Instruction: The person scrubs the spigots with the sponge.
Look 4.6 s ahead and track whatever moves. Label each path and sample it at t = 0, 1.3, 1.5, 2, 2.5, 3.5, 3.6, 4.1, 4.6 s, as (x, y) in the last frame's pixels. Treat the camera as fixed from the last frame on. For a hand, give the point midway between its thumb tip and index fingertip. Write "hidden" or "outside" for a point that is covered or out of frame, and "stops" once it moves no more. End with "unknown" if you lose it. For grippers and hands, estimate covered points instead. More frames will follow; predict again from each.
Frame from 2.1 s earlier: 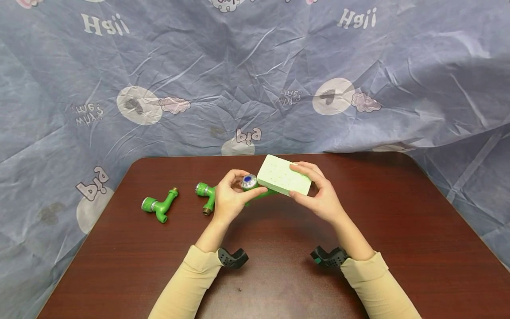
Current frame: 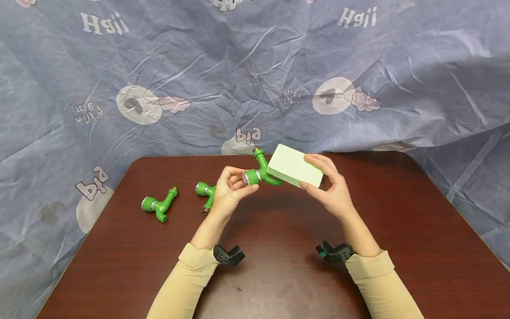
green spigot: (262, 173) (265, 187) (264, 191) (262, 195) (260, 197) stops
left hand: (256, 181) (258, 189) (259, 192) (256, 194) (255, 194) (225, 178) (220, 177) (210, 179) (206, 182)

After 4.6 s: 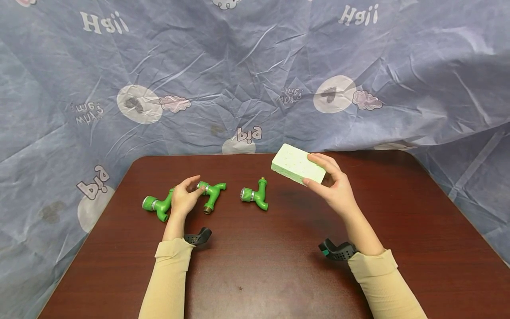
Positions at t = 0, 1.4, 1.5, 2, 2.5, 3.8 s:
pale green sponge: (298, 165) (297, 166) (297, 166) (292, 168) (278, 178) (289, 167)
green spigot with brass thread: (213, 191) (231, 177) (234, 176) (256, 175) (279, 200) (265, 180)
left hand: (207, 181) (223, 178) (226, 177) (248, 179) (262, 187) (256, 181)
right hand: (312, 170) (311, 170) (310, 171) (305, 174) (293, 182) (304, 173)

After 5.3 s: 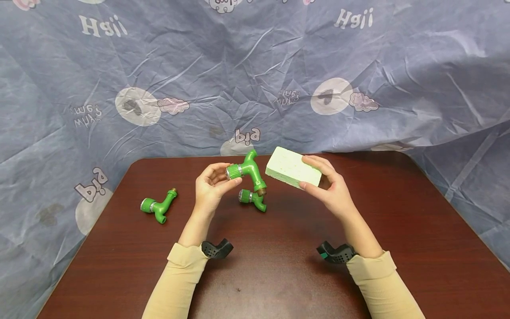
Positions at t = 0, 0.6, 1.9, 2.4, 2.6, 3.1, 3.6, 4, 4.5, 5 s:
pale green sponge: (293, 168) (290, 171) (278, 179) (284, 175) (292, 174) (281, 173) (294, 169) (294, 167) (298, 166) (293, 169)
green spigot with brass thread: (248, 168) (253, 173) (251, 182) (252, 179) (247, 174) (251, 178) (241, 168) (241, 168) (236, 162) (238, 166)
left hand: (240, 173) (247, 179) (261, 193) (257, 188) (251, 183) (256, 185) (245, 177) (244, 176) (240, 173) (242, 169)
right hand: (307, 173) (304, 175) (294, 182) (299, 179) (306, 176) (296, 178) (307, 173) (308, 172) (311, 171) (307, 173)

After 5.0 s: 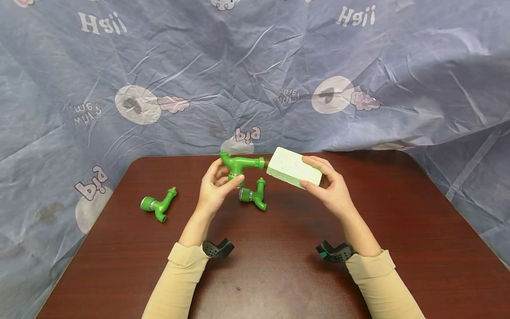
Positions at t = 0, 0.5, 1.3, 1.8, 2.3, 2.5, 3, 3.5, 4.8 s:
pale green sponge: (294, 168) (295, 169) (292, 171) (275, 188) (277, 195) (284, 190) (290, 181) (292, 180) (297, 168)
green spigot with brass thread: (238, 165) (241, 169) (241, 172) (245, 171) (247, 170) (247, 172) (248, 172) (254, 172) (246, 165)
right hand: (308, 172) (308, 172) (306, 175) (289, 193) (290, 198) (297, 193) (304, 184) (305, 181) (311, 172)

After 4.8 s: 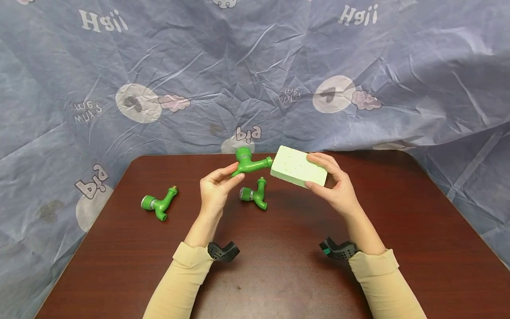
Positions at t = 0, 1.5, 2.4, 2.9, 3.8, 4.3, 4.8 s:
pale green sponge: (298, 167) (290, 164) (290, 164) (288, 168) (289, 174) (287, 178) (289, 174)
green spigot with brass thread: (247, 165) (269, 178) (257, 169) (262, 173) (262, 189) (267, 198) (266, 189)
left hand: (245, 171) (269, 185) (258, 176) (265, 180) (259, 178) (264, 190) (258, 187)
right hand: (313, 172) (303, 169) (305, 169) (301, 173) (302, 179) stops

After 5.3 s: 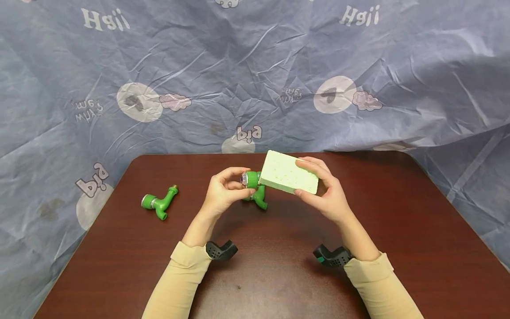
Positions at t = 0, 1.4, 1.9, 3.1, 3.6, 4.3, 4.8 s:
pale green sponge: (288, 173) (281, 174) (290, 170) (288, 171) (279, 178) (281, 178) (292, 172)
green spigot with brass thread: (255, 180) (249, 177) (252, 175) (257, 186) (252, 191) (252, 190) (256, 184)
left hand: (256, 182) (259, 180) (253, 176) (264, 181) (268, 185) (268, 184) (261, 180)
right hand: (303, 176) (294, 178) (300, 175) (301, 174) (294, 182) (296, 181) (303, 175)

